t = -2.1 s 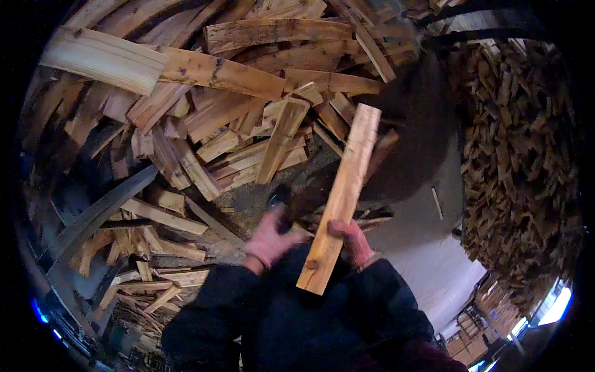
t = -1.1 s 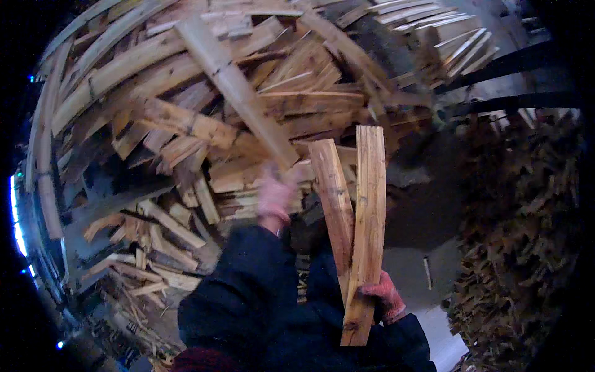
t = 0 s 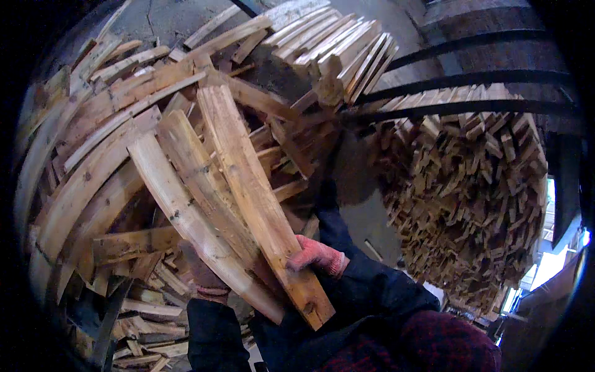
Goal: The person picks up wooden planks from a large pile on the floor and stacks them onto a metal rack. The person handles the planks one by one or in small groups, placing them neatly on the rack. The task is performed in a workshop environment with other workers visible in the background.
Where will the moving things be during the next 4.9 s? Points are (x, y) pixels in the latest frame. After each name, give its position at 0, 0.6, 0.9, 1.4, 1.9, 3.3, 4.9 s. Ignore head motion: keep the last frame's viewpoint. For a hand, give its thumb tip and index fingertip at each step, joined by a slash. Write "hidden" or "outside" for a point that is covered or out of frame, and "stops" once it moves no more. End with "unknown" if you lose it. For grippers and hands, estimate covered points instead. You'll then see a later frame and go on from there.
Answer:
bunch of knotty wooden planks: (232, 209) (309, 95) (353, 35) (349, 39) stops
pale narrow wooden plank: hidden (35, 179) (35, 179) (35, 179) (39, 221) (152, 131) (305, 7)
left hand: (181, 246)/(201, 218) (328, 55)/(317, 65) (350, 41)/(328, 40) unknown
right hand: (290, 268)/(267, 245) (342, 114)/(314, 117) (364, 35)/(340, 35) (104, 122)/(86, 76) (107, 172)/(79, 147) (130, 104)/(137, 121) (297, 37)/(293, 27)

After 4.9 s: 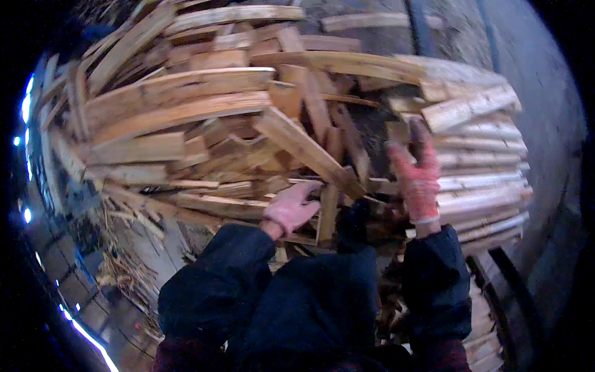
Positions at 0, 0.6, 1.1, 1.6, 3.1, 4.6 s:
pair of long wooden planks: (177, 113) (178, 113) (182, 120) (477, 148) hidden hidden
bundle of reddish wooden planks: hidden hidden hidden hidden (142, 162) (212, 243)
left hand: (318, 204)/(315, 184) (178, 170)/(178, 159) (207, 188)/(199, 164) (396, 220)/(387, 189) (166, 210)/(154, 199) (231, 284)/(242, 274)
right hand: (394, 147)/(411, 122) (220, 131)/(219, 93) (185, 143)/(194, 113) (477, 156)/(473, 148) (176, 190)/(184, 174) (239, 308)/(242, 270)

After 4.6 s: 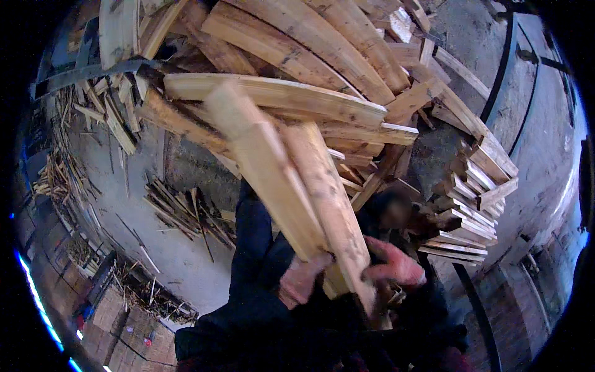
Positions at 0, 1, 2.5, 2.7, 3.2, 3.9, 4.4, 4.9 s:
bundle of reddish wooden planks: (302, 195) (370, 204) (323, 205) (342, 201) (310, 173) (344, 233) (461, 233) (479, 259)
left hand: (321, 250)/(321, 239) (355, 272)/(364, 258) unknown
right hand: (365, 280)/(357, 237) (374, 306)/(386, 252) (340, 283)/(358, 225) (363, 288)/(371, 230) (339, 248)/(354, 205) (367, 257)/(361, 215) (447, 273)/(445, 233) (456, 274)/(459, 256)

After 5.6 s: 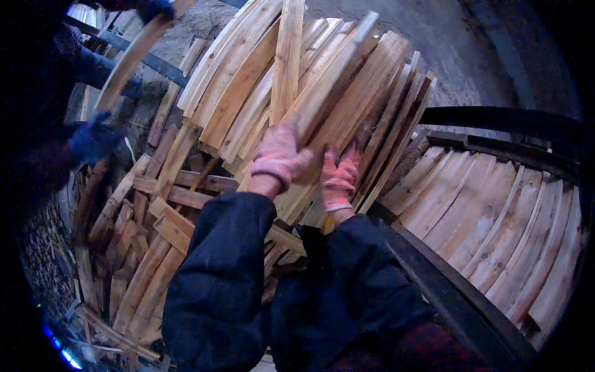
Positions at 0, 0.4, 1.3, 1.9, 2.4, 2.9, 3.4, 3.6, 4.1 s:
pale narrow wooden plank: (287, 60) (287, 60) (277, 52) (280, 50) (252, 53) (254, 72) hidden hidden hidden
bundle of reddish wooden planks: (335, 112) (312, 110) (312, 115) (329, 101) (276, 104) stops
left hand: (310, 151)/(296, 121) (277, 129)/(264, 107) (275, 101)/(257, 104) (287, 98)/(268, 96) (224, 101)/(212, 93) (252, 291)/(247, 288) (234, 323)/(238, 315) (235, 327)/(239, 317) (183, 312)/(183, 304)
right hand: (324, 147)/(354, 140) (292, 152)/(330, 136) (303, 158)/(336, 140) (299, 160)/(330, 137) (309, 149)/(344, 134) (309, 165)/(325, 140) (162, 253)/(142, 230) (157, 260)/(143, 234) (162, 273)/(151, 251)

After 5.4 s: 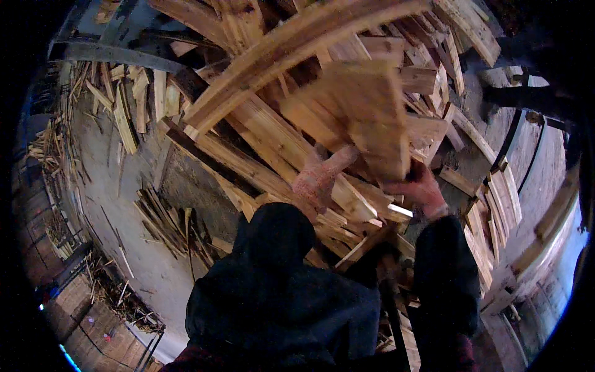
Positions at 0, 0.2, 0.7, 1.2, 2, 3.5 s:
bundle of wide wooden planks: (358, 116) (423, 107) (390, 214) (405, 231) (307, 156) (353, 257)
left hand: (355, 143)/(346, 122) (399, 136)/(395, 115) (404, 150)/(387, 130) (333, 139)/(331, 125) (275, 184)/(273, 168) (330, 278)/(364, 266)
right hand: (386, 190)/(392, 153) (423, 204)/(425, 163) (404, 236)/(392, 220) (404, 270)/(390, 257) (334, 209)/(346, 169) (399, 301)/(396, 259)

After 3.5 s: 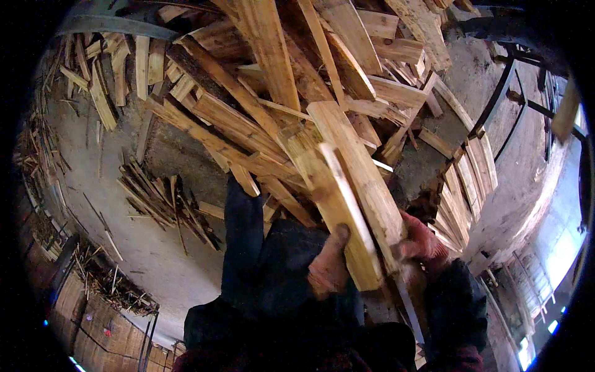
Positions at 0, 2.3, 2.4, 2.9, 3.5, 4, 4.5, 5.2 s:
bundle of wide wooden planks: (353, 200) (451, 230) stops
bunch of yellowish wooden planks: hidden (306, 123) (306, 123) (310, 141) (289, 170) (231, 181) (232, 177) (241, 200)
wide yellowish wooden plank: hidden hidden hidden hidden hidden outside outside (330, 119)
left hand: (336, 219)/(362, 210) (301, 208)/(291, 204) (298, 207)/(289, 203) (311, 183)/(307, 178) (313, 220)/(325, 199) (250, 204)/(253, 191) (252, 204)/(256, 192) (263, 215)/(269, 204)
right hand: (394, 243)/(388, 206) (338, 143)/(352, 121) (336, 145)/(352, 124) (346, 172)/(356, 151) (363, 280)/(365, 236) (313, 57)/(349, 32) (336, 60)/(364, 42) (355, 152)/(353, 129)

